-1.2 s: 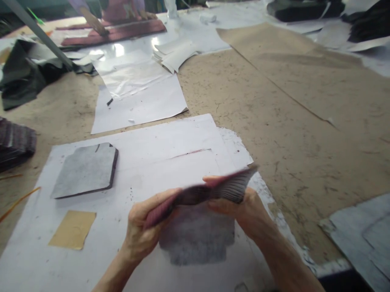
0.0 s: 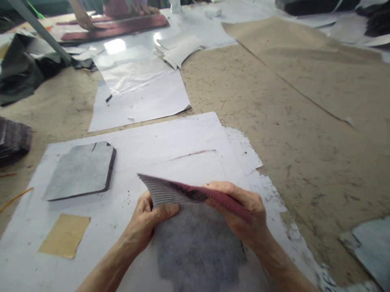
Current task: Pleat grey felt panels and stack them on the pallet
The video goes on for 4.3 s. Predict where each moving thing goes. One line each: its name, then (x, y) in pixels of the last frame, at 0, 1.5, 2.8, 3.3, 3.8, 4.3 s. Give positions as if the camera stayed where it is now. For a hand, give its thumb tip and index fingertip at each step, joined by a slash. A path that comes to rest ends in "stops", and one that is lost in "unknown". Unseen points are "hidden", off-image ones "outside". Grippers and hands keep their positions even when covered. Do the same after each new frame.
stack of grey felt panels with maroon backing: (198, 235) (196, 210) (196, 199) (196, 212) (193, 210) (199, 204)
left hand: (178, 206)/(178, 197) (179, 181)/(176, 168) (155, 192)/(141, 169) (151, 216)/(136, 192) (162, 198)/(157, 174) (191, 175)/(180, 153)
right hand: (209, 199)/(207, 189) (205, 176)/(203, 159) (186, 196)/(188, 164) (184, 220)/(184, 180) (202, 206)/(199, 188) (193, 174)/(193, 156)

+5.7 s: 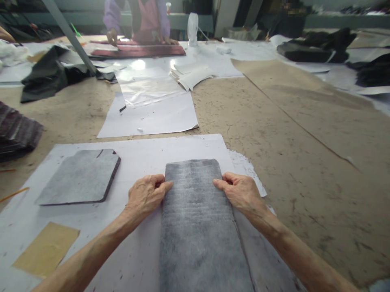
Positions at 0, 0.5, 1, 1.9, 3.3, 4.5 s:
stack of grey felt panels with maroon backing: (200, 227) (201, 227) (201, 232) (200, 238) (203, 243) (202, 245)
left hand: (169, 183)/(158, 194) (168, 187)/(158, 194) (168, 187)/(162, 192) (180, 173)/(184, 158) (187, 187)/(184, 158) (187, 189)/(185, 158)
right hand: (215, 181)/(228, 191) (217, 182)/(225, 191) (219, 184)/(224, 185) (179, 281)/(176, 222) unknown

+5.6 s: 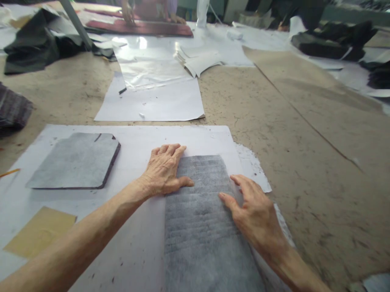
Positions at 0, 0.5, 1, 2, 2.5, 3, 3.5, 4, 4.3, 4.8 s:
stack of grey felt panels with maroon backing: (205, 224) (204, 218) (193, 199) (188, 192) (188, 194) (188, 197) (187, 200) stops
left hand: (194, 182)/(185, 149) (189, 177)/(176, 169) (178, 153)/(172, 152) (171, 146)/(160, 151) (170, 147)/(163, 150) (181, 174)/(174, 151) (192, 144)/(193, 131) (189, 142)/(186, 128) (189, 145)/(190, 130) (185, 141)/(188, 129)
right hand: (225, 192)/(229, 178) (219, 186)/(229, 177) (211, 161)/(210, 144) (212, 154)/(214, 162) (211, 156)/(215, 158) (196, 173)/(203, 155) (171, 195)/(181, 166) (171, 196)/(181, 168) (171, 190)/(182, 164) (174, 178)/(184, 157)

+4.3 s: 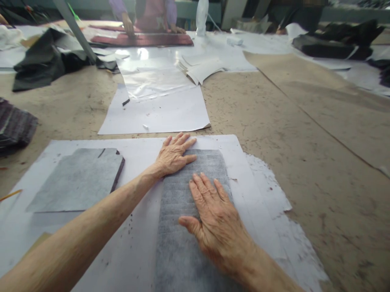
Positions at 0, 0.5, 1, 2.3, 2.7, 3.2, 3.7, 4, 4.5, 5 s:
stack of grey felt panels with maroon backing: (197, 220) (198, 222) (199, 223) (198, 222) (198, 222) (199, 218) (199, 223) (199, 228) (198, 236) (199, 239)
left hand: (195, 156)/(195, 140) (191, 153)/(193, 139) (179, 175)/(180, 163) (172, 175)/(168, 169) (174, 173)/(172, 163) (172, 170)/(161, 178) (172, 170)/(164, 174) (192, 221)/(186, 181) (190, 267)/(185, 213) (185, 220)/(178, 193)
right hand: (180, 214)/(190, 180) (182, 196)/(191, 171) (212, 181)/(214, 165) (220, 182)/(227, 178) (217, 183)/(219, 166) (220, 177)/(233, 189) (220, 179)/(228, 182) (208, 220)/(216, 182) (202, 269)/(208, 221) (218, 213)/(218, 194)

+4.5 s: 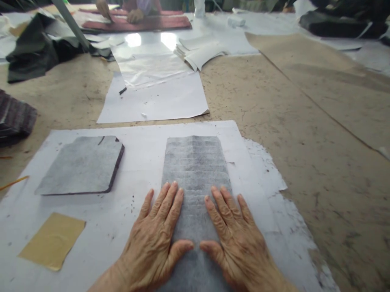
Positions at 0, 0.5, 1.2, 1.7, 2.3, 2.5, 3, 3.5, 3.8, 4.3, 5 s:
left hand: (189, 239)/(184, 193) (184, 200)/(177, 176) (170, 193)/(153, 206) (171, 194)/(152, 206) (170, 194)/(156, 207) (170, 194)/(157, 207) (177, 200)/(176, 185) (176, 199)/(172, 180) (176, 195)/(172, 178) (176, 197)/(168, 190) (168, 203)/(150, 215)
right hand: (200, 240)/(206, 198) (215, 193)/(215, 176) (224, 193)/(239, 209) (224, 194)/(238, 208) (224, 194)/(238, 208) (223, 195)/(236, 208) (223, 201)/(223, 185) (223, 199)/(225, 188) (226, 189)/(225, 175) (224, 201)/(230, 200) (229, 207)/(239, 221)

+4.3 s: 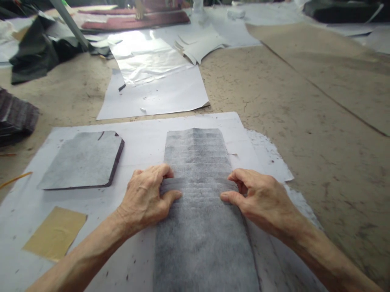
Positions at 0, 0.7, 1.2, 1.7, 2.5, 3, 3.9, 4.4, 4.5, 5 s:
stack of grey felt panels with maroon backing: (200, 208) (200, 212) (200, 213) (201, 215) (200, 220) (198, 220) (200, 202) stops
left hand: (177, 190)/(169, 183) (169, 196)/(151, 208) (169, 198)/(149, 208) (171, 196)/(153, 209) (188, 195)/(202, 194) (189, 196)/(203, 194) (175, 159)/(167, 143) (179, 157)/(164, 150) (179, 157)/(164, 150) (177, 156)/(161, 147)
right hand: (227, 193)/(234, 191) (232, 198)/(244, 213) (232, 201)/(245, 214) (231, 200)/(244, 213) outside/(199, 270) outside/(185, 260) (226, 167)/(233, 162) (216, 163)/(224, 159) unknown

